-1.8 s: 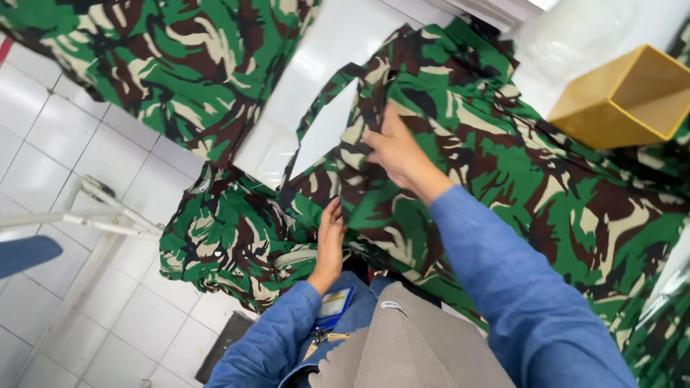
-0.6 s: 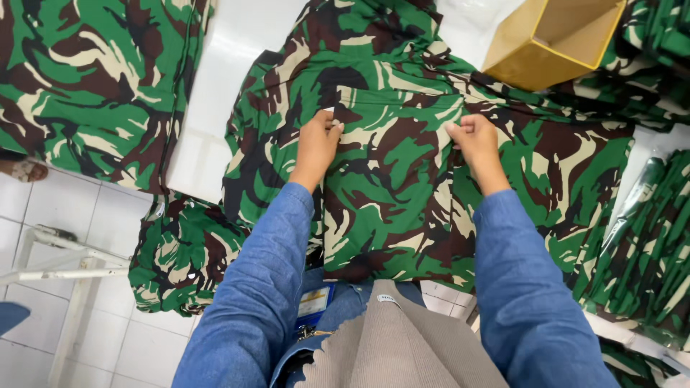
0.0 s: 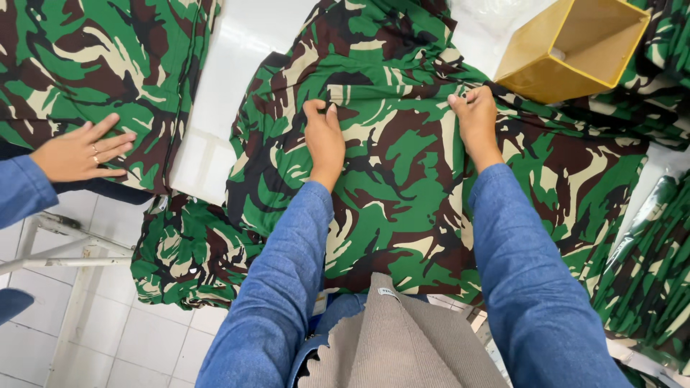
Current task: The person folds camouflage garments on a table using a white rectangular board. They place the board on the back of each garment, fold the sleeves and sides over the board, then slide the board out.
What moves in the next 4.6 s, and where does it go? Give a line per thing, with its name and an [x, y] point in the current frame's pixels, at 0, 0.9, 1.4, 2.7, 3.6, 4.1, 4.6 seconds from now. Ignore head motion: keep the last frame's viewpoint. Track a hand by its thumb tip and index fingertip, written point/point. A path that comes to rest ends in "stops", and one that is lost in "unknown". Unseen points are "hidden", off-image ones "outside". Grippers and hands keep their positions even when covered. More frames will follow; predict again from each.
white rectangular board: hidden [445, 116] [447, 118] [443, 116] [444, 116] [436, 117] [417, 109]
left hand: [329, 108]/[324, 106] [444, 136]/[436, 124] [439, 134]/[435, 108] [442, 126]/[444, 118] [444, 120]/[441, 119] [443, 121]/[441, 119] [397, 115]/[396, 86]
right hand: [454, 96]/[468, 99] [448, 129]/[457, 122] [450, 130]/[454, 136] [457, 101]/[453, 83] [454, 108]/[449, 108] [446, 114]/[451, 106] [439, 116]/[438, 104]

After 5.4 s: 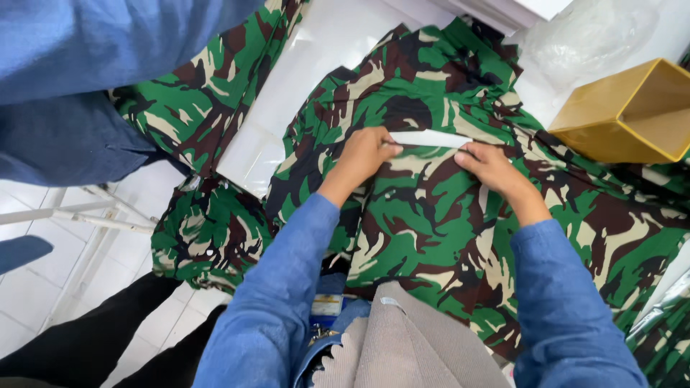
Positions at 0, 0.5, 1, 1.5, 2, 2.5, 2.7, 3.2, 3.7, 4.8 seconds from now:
camouflage shirt: [420, 221] [417, 219] [419, 218] [424, 209] [425, 195] [419, 222] [417, 214] [414, 215] [417, 211] outside
white rectangular board: [429, 139] [421, 137] [428, 135] [446, 134] [441, 135] [439, 141] [472, 141] [485, 143] [473, 139] outside
left hand: [399, 157]/[394, 150] [381, 144]/[376, 149] [391, 139]/[382, 134] [387, 138]/[385, 127] [383, 138]/[383, 131] [382, 142]/[380, 136] [386, 137]/[386, 129] [389, 133]/[388, 128] [389, 133]/[389, 129] [681, 347]/[635, 327]
right hand: [457, 160]/[457, 162] [438, 149]/[451, 147] [447, 144]/[457, 137] [580, 23]/[570, 13] [551, 38]/[553, 38] [519, 51]/[516, 54] [413, 129]/[407, 132] [396, 117]/[395, 117] [393, 124]/[396, 120] outside

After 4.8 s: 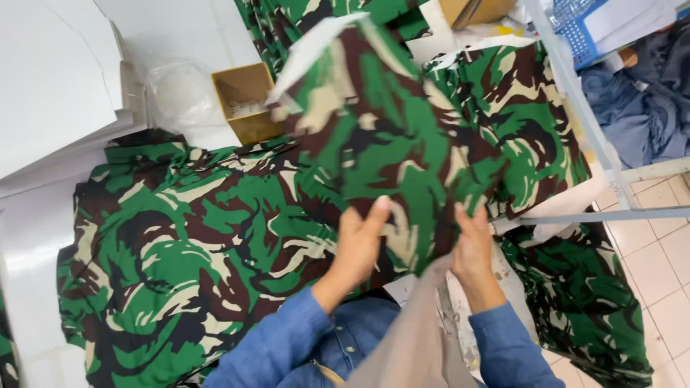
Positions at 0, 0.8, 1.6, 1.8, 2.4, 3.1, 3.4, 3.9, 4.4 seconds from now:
camouflage shirt: [205, 259] [205, 259] [205, 259] [205, 259] [205, 259] [205, 259] [205, 259] [205, 259] [260, 202]
white rectangular board: [49, 81] [49, 81] [49, 81] [49, 81] outside [292, 228] [241, 266] [234, 263] [254, 260]
left hand: [379, 204]/[371, 212] [303, 223]/[285, 204] [207, 270]/[172, 253] [59, 218]/[44, 226] outside [166, 357]/[128, 354] [125, 372]/[96, 386] [180, 207]/[149, 187] [126, 205]/[126, 197]

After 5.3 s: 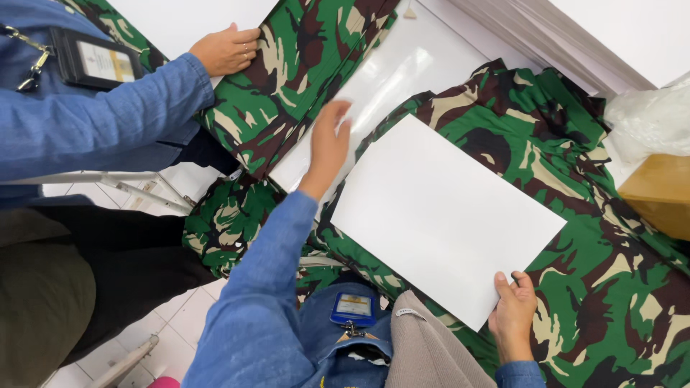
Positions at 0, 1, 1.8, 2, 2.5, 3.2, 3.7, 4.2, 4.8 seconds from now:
camouflage shirt: [566, 264] [568, 267] [571, 271] [568, 266] [554, 262] [559, 277] [541, 287] [536, 291] [499, 262]
white rectangular board: [447, 219] [453, 199] [450, 206] [443, 207] [442, 198] [454, 190] [440, 165] stops
left hand: [347, 121]/[350, 104] [324, 203]/[335, 198] [335, 202]/[336, 201] [336, 202]/[337, 202] [335, 199]/[334, 198] [366, 214]/[380, 194] [417, 204]/[411, 166] [425, 209]/[419, 167] [420, 207]/[412, 167]
right hand: [500, 276]/[511, 272] [494, 272]/[507, 274] [491, 276]/[504, 275] [492, 279]/[521, 276] [359, 201]/[404, 147] [379, 197]/[412, 149] [392, 286]/[416, 217] [450, 288]/[475, 261] outside

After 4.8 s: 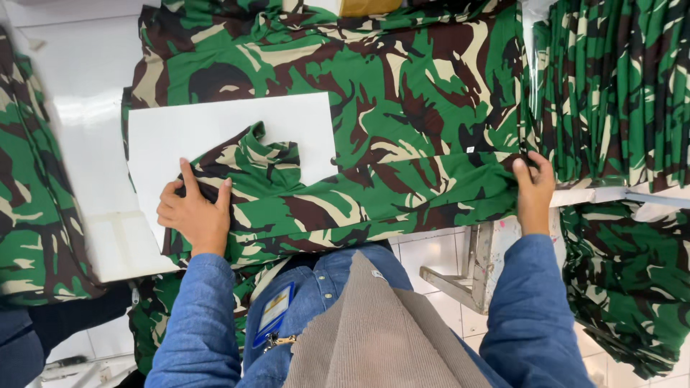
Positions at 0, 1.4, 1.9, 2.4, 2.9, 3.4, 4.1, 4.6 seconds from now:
camouflage shirt: [361, 145] [342, 138] [322, 140] [302, 152] [298, 119] [304, 126] [281, 112] [290, 124]
left hand: [232, 181]/[185, 163] [218, 183]/[172, 169] [212, 182]/[175, 153] [226, 190]/[187, 122] [219, 184]/[184, 134] [222, 184]/[185, 133] [209, 180]/[166, 155] [181, 177]/[181, 183]
right hand: [519, 163]/[531, 152] [265, 115]/[262, 107] [236, 16]/outside outside [268, 169]/[263, 165] outside [194, 186]/[193, 153] [193, 186]/[192, 186]

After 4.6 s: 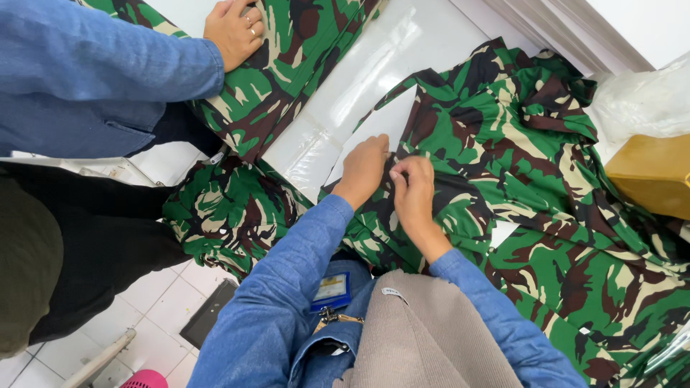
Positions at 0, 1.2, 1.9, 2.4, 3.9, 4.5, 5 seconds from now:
camouflage shirt: [512, 216] [505, 229] [503, 224] [539, 224] [513, 228] [500, 246] [501, 249]
small clear plastic clip: hidden hidden hidden [382, 155] hidden [393, 164] [393, 164]
left hand: [389, 154]/[383, 157] [376, 157]/[368, 145] [378, 156]/[368, 143] [378, 156]/[367, 143] [386, 156]/[372, 138] [491, 213]/[518, 196] [493, 217]/[506, 217]
right hand: [393, 171]/[395, 172] [661, 154]/[657, 156] [462, 154]/[462, 153] [389, 151]/[391, 151] [389, 152]/[388, 155] [596, 254]/[609, 245] [672, 294]/[687, 290]

